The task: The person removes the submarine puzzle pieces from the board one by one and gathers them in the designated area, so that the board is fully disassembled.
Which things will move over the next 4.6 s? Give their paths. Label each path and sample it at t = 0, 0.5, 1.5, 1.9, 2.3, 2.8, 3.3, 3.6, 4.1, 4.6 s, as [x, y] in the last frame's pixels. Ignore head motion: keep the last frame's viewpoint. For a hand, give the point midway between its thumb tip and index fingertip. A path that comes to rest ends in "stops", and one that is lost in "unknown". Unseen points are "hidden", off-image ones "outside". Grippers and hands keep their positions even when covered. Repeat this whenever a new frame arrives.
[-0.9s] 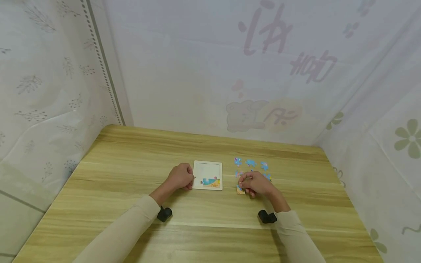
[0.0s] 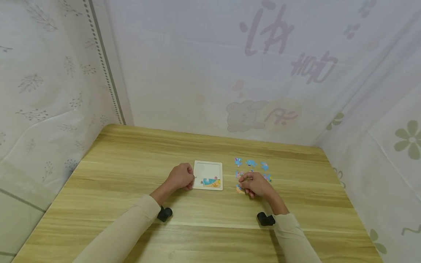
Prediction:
turquoise edge puzzle piece: [208, 182] [208, 182] [208, 182] [208, 182] [207, 182] [206, 182] [206, 182] [207, 182] [207, 182] [217, 178]
right hand: [236, 185] [236, 184] [212, 176] [202, 182] [201, 184] [202, 183] [202, 183] [201, 183] [203, 184] [216, 180]

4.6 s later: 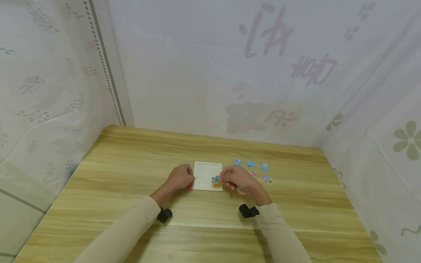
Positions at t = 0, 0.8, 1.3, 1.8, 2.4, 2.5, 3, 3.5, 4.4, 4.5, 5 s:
turquoise edge puzzle piece: [217, 179] [252, 190] stops
right hand: [216, 181] [250, 191] [253, 191] [252, 189] [243, 183] [238, 181] [218, 180] [209, 184] [210, 185] stops

